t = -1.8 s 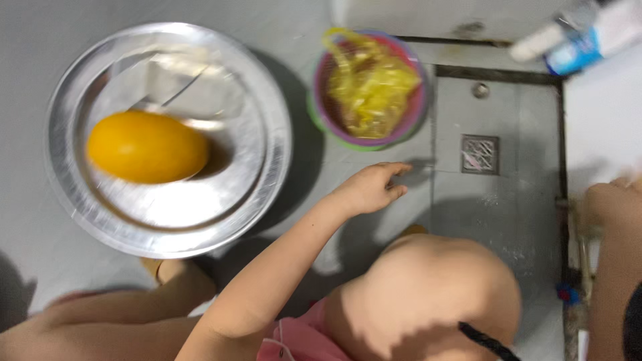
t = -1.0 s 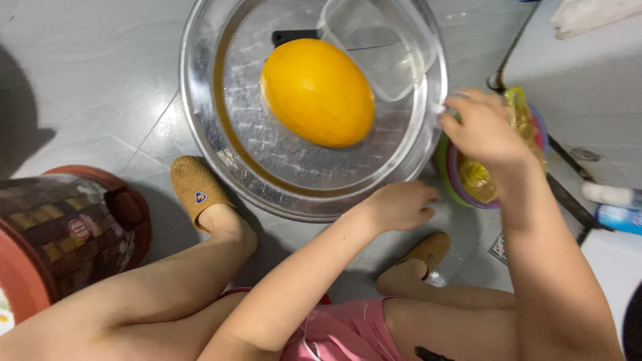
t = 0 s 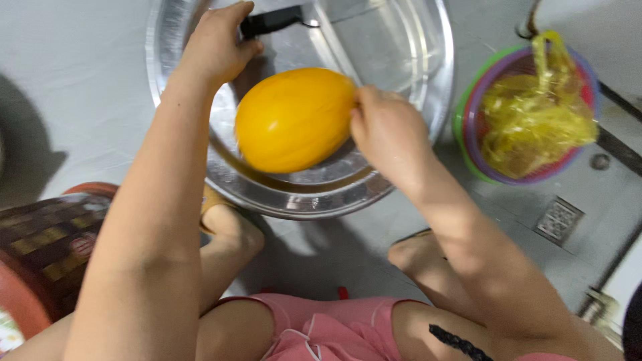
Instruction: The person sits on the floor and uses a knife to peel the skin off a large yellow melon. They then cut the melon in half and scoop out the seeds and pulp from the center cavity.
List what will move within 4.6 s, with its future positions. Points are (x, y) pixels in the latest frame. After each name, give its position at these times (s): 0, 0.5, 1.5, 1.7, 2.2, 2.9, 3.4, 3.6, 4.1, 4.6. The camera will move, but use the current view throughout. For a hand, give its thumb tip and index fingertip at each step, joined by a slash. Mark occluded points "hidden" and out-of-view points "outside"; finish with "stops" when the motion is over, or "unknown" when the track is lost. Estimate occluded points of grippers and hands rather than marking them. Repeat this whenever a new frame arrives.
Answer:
large yellow melon: (297, 119) (310, 135) (298, 141) (271, 152) (259, 158) (238, 142) (254, 130) (258, 128) (257, 128) (248, 136)
black-handled knife: (306, 14) (201, 12) (345, 72) (349, 72) (313, 95) (299, 97) (358, 63) (357, 65) (335, 72) (323, 82)
left hand: (254, 44)/(246, 10) (204, 78)/(202, 72) (314, 172)/(245, 115) (288, 169)/(220, 120) (260, 193)/(206, 120) (258, 177)/(174, 116) (288, 149)/(207, 83) (284, 149)/(206, 83) (266, 134)/(213, 84) (234, 125)/(213, 87)
right hand: (353, 110)/(362, 102) (336, 141)/(354, 79) (354, 109)/(372, 96) (358, 105)/(375, 95) (295, 122)/(309, 103) (292, 108)/(286, 106) (355, 100)/(368, 92) (363, 88)/(373, 80) (306, 117)/(318, 96) (293, 134)/(305, 104)

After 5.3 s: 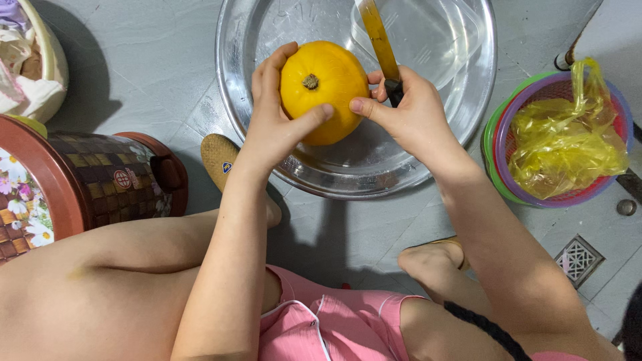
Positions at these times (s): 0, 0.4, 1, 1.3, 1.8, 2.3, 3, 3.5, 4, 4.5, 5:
large yellow melon: (323, 92) (325, 91) (327, 93) (328, 97) (319, 104) (317, 104) (319, 110) (345, 125) (340, 110) (341, 109) (354, 108)
black-handled knife: (388, 68) (390, 70) (400, 78) (388, 95) (369, 96) (369, 110) (344, 129) (413, 117) (391, 95) (414, 62) (395, 137)
left hand: (327, 111)/(292, 47) (344, 119)/(293, 44) (340, 119)/(290, 53) (340, 120)/(293, 54) (336, 126)/(287, 58) (298, 82)/(291, 55) (300, 86)/(299, 60) (348, 116)/(314, 70) (359, 80)/(311, 53) (363, 94)/(326, 57) (371, 95)/(339, 59)
right hand: (354, 106)/(369, 84) (356, 105)/(370, 82) (387, 104)/(395, 92) (380, 122)/(402, 103) (362, 130)/(377, 104) (371, 130)/(369, 119) (358, 162)/(355, 152) (394, 138)/(388, 137) (388, 114)/(375, 124) (410, 86)/(429, 78) (402, 150)/(397, 149)

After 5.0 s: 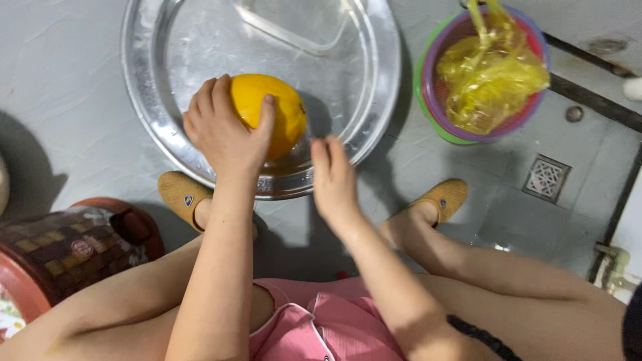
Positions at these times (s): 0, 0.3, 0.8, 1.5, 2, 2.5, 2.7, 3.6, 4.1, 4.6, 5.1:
large yellow melon: (259, 116) (257, 115) (253, 117) (256, 122) (255, 127) (251, 128) (251, 122) (257, 122) (256, 116) (254, 116) (235, 115)
black-handled knife: (310, 130) (299, 147) (299, 146) (308, 139) (308, 132) (300, 137) (301, 121) (303, 126) (302, 130) (305, 133) (293, 126)
round melon end slice: hidden hidden hidden hidden hidden hidden hidden (311, 112) (311, 112) (315, 102) (305, 99)
left hand: (268, 99)/(226, 77) (273, 99)/(226, 76) (278, 96)/(229, 73) (289, 100)/(242, 78) (290, 109)/(244, 87) (284, 106)/(243, 82) (283, 107)/(242, 82) (291, 110)/(257, 80) (283, 88)/(254, 69) (294, 97)/(257, 69) (246, 98)/(220, 72)
right hand: (317, 141)/(320, 141) (309, 174)/(311, 178) (309, 169)/(311, 182) (315, 153)/(310, 176) (313, 143)/(305, 166) (306, 147)/(300, 172) (311, 137)/(306, 166) (302, 139)/(300, 157) (299, 141)/(300, 161) (304, 140)/(303, 156) (300, 141)/(295, 163)

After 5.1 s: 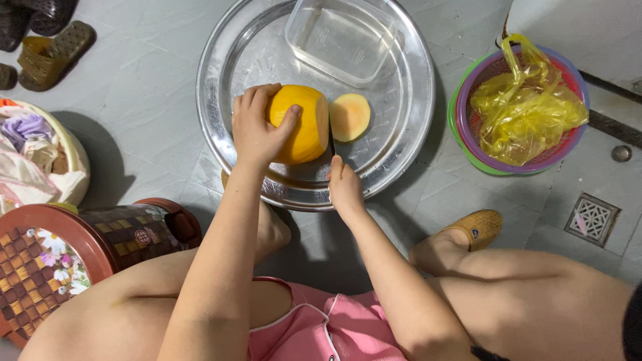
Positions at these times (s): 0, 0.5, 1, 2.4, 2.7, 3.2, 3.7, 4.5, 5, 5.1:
large yellow melon: (287, 124) (284, 130) (266, 134) (267, 132) (269, 132) (258, 135) (256, 133) (257, 133) stops
black-handled knife: (332, 143) (351, 133) (319, 119) (327, 123) (319, 121) (300, 139) (281, 149) (283, 150) (283, 134) (289, 147)
left hand: (298, 111)/(280, 90) (285, 120)/(271, 98) (243, 128)/(229, 114) (246, 100)/(239, 94) (294, 170)/(239, 91) (283, 162)/(220, 97) (282, 158)/(229, 92) (278, 157)/(230, 91) (287, 161)/(244, 96) (286, 163)/(243, 95)
right hand: (338, 156)/(331, 177) (327, 160)/(336, 158) (311, 158)/(313, 151) (314, 159)/(317, 155) (314, 157)/(318, 152) (303, 152)/(306, 153) (291, 176)/(306, 164) (293, 179)/(307, 157) (293, 162)/(306, 150) (297, 170)/(312, 159)

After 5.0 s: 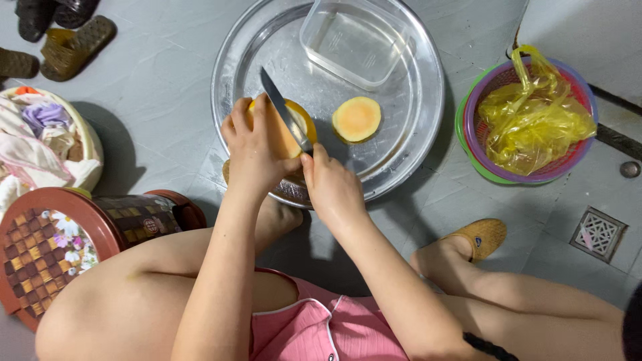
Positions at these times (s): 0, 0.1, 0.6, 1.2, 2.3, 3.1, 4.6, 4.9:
large yellow melon: (278, 133) (275, 133) (274, 132) (274, 140) (276, 141) (276, 141) (281, 148) (281, 147)
black-handled knife: (297, 132) (302, 145) (308, 142) (315, 136) (304, 150) (317, 151) (334, 144) (322, 150)
strip of melon peel: hidden hidden (305, 119) (305, 117) (287, 125) (294, 124) (318, 100) (318, 100)
left hand: (300, 159)/(261, 94) (299, 161)/(260, 93) (298, 161)/(265, 93) (301, 169)/(259, 101) (287, 158)/(237, 105) (292, 166)/(247, 109) (294, 173)/(250, 115) (296, 175)/(253, 116)
right hand: (306, 160)/(319, 149) (310, 168)/(324, 158) (315, 161)/(325, 170) (320, 143)/(320, 154) (311, 171)/(319, 161) (323, 165)/(322, 170) (338, 159)/(330, 169) (328, 165)/(322, 179)

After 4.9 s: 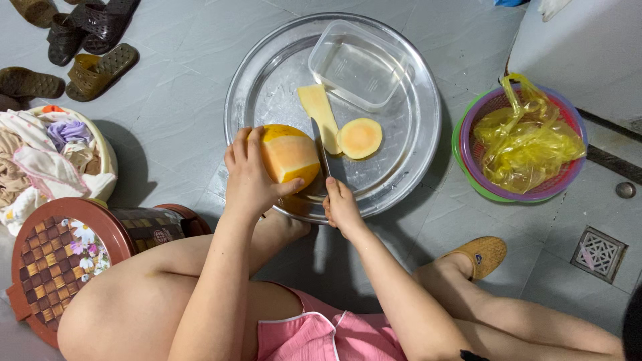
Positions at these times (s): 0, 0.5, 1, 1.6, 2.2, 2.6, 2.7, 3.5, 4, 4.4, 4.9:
black-handled knife: (324, 163) (341, 164) (331, 170) (297, 169) (299, 167) (302, 163) (304, 165) (319, 160) (327, 165) (328, 170) (326, 161)
strip of melon peel: hidden hidden hidden hidden hidden (305, 129) (303, 128) (309, 135) (311, 134) (318, 133) (355, 126)
left hand: (298, 185)/(259, 129) (293, 181)/(251, 128) (296, 190)/(264, 125) (303, 178)/(270, 115) (303, 178)/(273, 120) (300, 177)/(268, 117) (300, 176)/(267, 116) (301, 180)/(265, 119) (300, 181)/(266, 120) (299, 184)/(268, 119) (300, 183)/(270, 115)
right hand: (330, 178)/(324, 191) (343, 179)/(333, 184) (337, 187)/(329, 193) (304, 192)/(315, 176) (302, 194)/(320, 172) (307, 185)/(322, 166) (308, 183)/(322, 166) (325, 171)/(324, 174) (332, 168)/(331, 188) (334, 174)/(331, 192) (334, 168)/(328, 186)

